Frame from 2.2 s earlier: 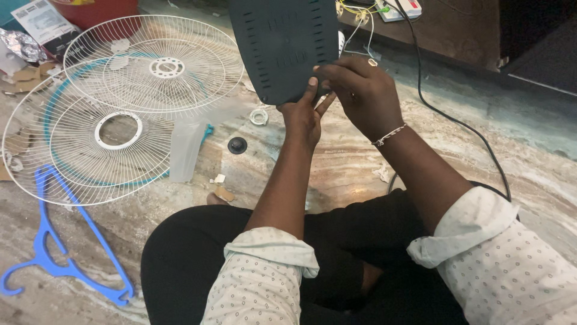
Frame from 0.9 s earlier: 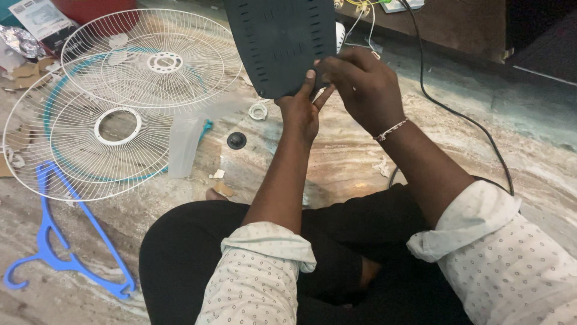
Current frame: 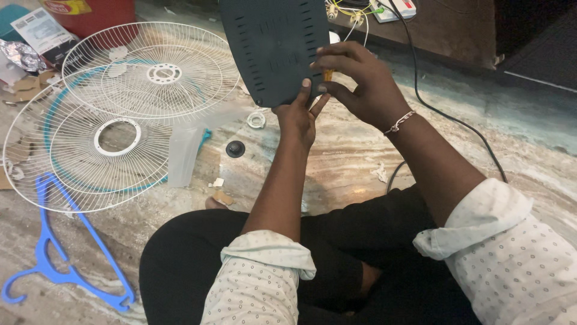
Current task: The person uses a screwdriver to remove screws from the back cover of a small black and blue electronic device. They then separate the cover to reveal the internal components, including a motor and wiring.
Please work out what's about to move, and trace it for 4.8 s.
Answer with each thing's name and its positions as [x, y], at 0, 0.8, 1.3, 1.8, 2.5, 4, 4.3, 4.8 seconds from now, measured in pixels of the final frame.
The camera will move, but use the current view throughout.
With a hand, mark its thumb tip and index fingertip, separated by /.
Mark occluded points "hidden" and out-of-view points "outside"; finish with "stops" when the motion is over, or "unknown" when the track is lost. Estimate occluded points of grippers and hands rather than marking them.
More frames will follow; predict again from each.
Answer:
yellow screwdriver: [328, 75] [335, 68] [331, 71] [316, 81] [323, 65] hidden hidden hidden
right hand: [324, 88]/[317, 66] [337, 70]/[331, 52] [333, 72]/[325, 50] [316, 98]/[310, 73] [318, 76]/[313, 49] [322, 97]/[332, 73] [324, 94]/[333, 76] [327, 92]/[331, 78]

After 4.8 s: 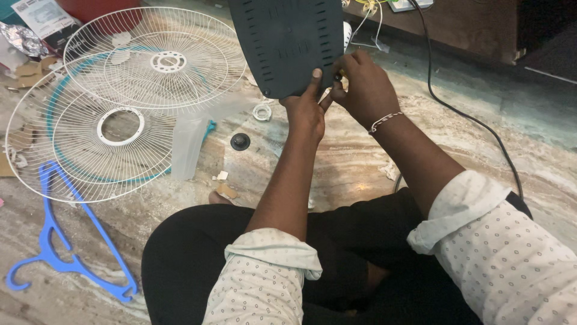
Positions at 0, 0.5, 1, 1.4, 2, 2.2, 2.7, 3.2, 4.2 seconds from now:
black and blue table fan body: [288, 38] [287, 39] [291, 40] [299, 46] [294, 49] [293, 51] [292, 58] [300, 61] [316, 57]
yellow screwdriver: hidden [351, 73] [351, 100] [351, 119] [351, 146] [345, 142] [339, 137] [344, 137] [351, 130]
left hand: [320, 74]/[289, 74] [320, 72]/[289, 74] [324, 72]/[302, 77] [329, 81]/[302, 84] [327, 85]/[306, 89] [327, 87]/[309, 85] [336, 112]/[329, 129] [244, 142]/[241, 143] [313, 101]/[292, 92]
right hand: [334, 88]/[339, 73] [330, 83]/[336, 73] [328, 98]/[326, 86] [328, 118]/[331, 105] [333, 102]/[346, 93] [334, 94]/[334, 88] [341, 86]/[335, 90] [351, 83]/[342, 87] [373, 79]/[357, 83]

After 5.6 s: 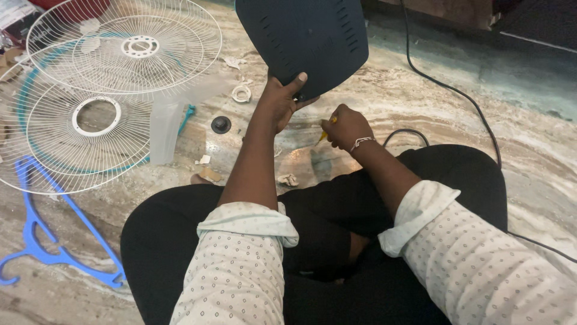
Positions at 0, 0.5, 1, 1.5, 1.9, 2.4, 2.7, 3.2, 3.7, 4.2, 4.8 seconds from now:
yellow screwdriver: [328, 127] [313, 118] [309, 115] [314, 116] [313, 116] [310, 114] [311, 111] stops
right hand: [323, 124]/[335, 124] [317, 115]/[302, 116] [316, 114]/[299, 113] [317, 113]/[304, 111] [315, 112]/[300, 111] [317, 115]/[300, 113] [316, 111]/[300, 109] [318, 109]/[298, 103] [318, 109]/[301, 105] [315, 110]/[297, 105] [316, 114]/[298, 104]

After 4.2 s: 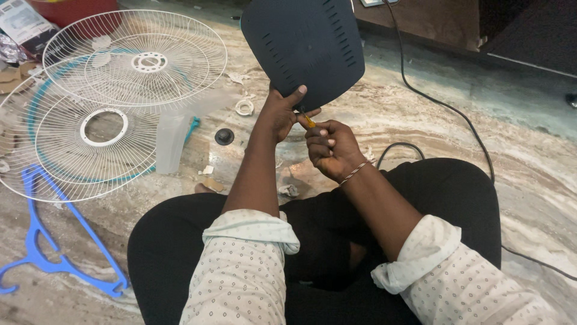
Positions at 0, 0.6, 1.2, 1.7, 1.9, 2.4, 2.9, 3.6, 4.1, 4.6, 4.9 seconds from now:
yellow screwdriver: [310, 123] [311, 123] [312, 124] [310, 120] [309, 119] hidden hidden [312, 105] [308, 107] [307, 126] [307, 136]
right hand: [317, 123]/[301, 119] [319, 128]/[301, 117] [320, 129]/[301, 119] [315, 120]/[303, 119] [311, 123]/[309, 125] [306, 117]/[319, 114] [312, 113]/[310, 115] [298, 107]/[311, 99] [313, 113]/[304, 100] [303, 126]/[298, 115] [306, 144]/[304, 137]

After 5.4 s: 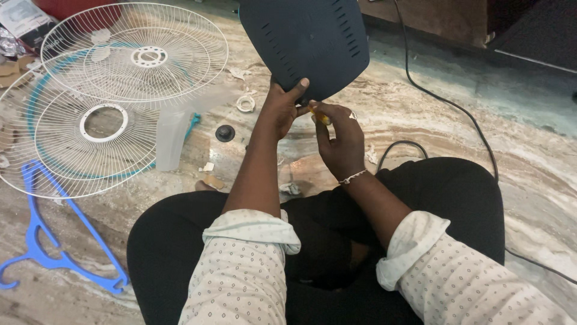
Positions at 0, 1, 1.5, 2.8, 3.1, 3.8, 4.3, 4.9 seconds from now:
black and blue table fan body: [305, 39] [305, 41] [307, 41] [306, 41] [308, 39] [318, 41] [303, 43] [303, 44]
yellow screwdriver: [322, 117] [319, 119] [307, 127] [341, 117] [331, 101] [329, 110] [299, 139] [286, 138]
left hand: [308, 81]/[285, 67] [308, 81]/[288, 69] [308, 81]/[291, 67] [308, 81]/[287, 69] [310, 79]/[291, 70] [316, 80]/[301, 75] [300, 79]/[284, 68] [299, 78]/[284, 70]
right hand: [317, 121]/[318, 110] [309, 122]/[323, 111] [305, 128]/[302, 112] [330, 118]/[334, 107] [310, 106]/[323, 94] [310, 109]/[318, 104] [286, 147]/[297, 146] [280, 138]/[275, 143]

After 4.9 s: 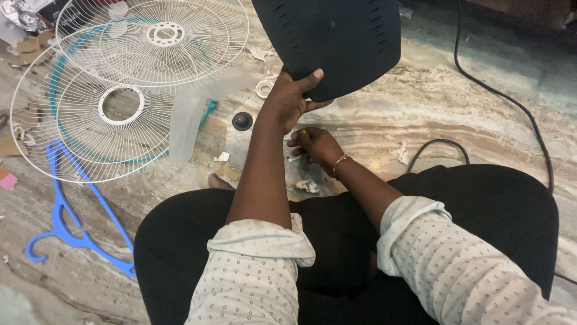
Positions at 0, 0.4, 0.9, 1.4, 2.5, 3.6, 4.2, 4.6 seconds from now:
black and blue table fan body: [327, 32] [324, 31] [323, 45] [330, 48] [338, 58] [330, 63] stops
yellow screwdriver: [305, 135] [307, 136] [341, 126] [345, 147] [414, 95] [351, 60] [355, 53] [357, 53]
left hand: [321, 71]/[306, 60] [315, 58]/[310, 60] [308, 67]/[308, 78] [272, 19]/[258, 13] [332, 2]/outside [334, 11]/[313, 3] stops
right hand: [298, 135]/[293, 139] [298, 137]/[298, 142] [343, 98]/[340, 102] [359, 92]/[346, 104] [407, 86]/[409, 77] [357, 55]/[341, 70] [361, 45]/[336, 44] [364, 43]/[338, 41]

